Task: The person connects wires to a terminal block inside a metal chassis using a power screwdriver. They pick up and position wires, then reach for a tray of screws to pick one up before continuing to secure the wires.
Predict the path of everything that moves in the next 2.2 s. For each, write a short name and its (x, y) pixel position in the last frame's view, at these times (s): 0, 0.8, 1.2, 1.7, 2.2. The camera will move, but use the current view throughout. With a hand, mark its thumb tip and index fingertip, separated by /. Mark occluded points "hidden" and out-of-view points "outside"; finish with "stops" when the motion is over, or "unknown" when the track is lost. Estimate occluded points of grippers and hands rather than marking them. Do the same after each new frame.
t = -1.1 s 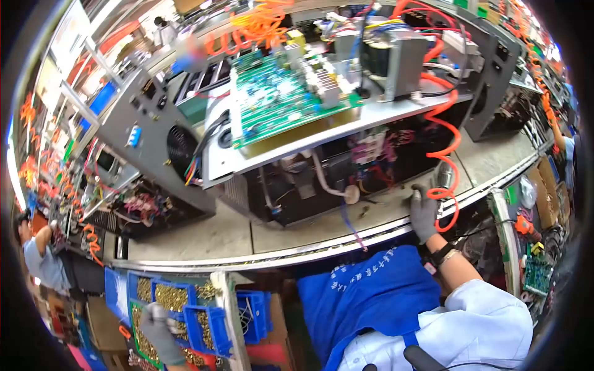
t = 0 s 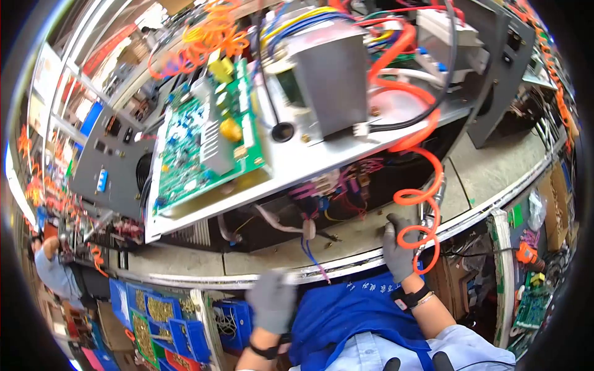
small metal screw: hidden hidden hidden (379, 229) (375, 244)
left hand: (287, 277)/(281, 276) (137, 335)/(133, 335) (195, 342)/(193, 343) (186, 343)/(185, 338) (350, 250)/(352, 231)
right hand: (391, 228)/(391, 219) (396, 218)/(397, 207) (386, 228)/(392, 212) (382, 233)/(386, 221) (380, 248)/(376, 237)

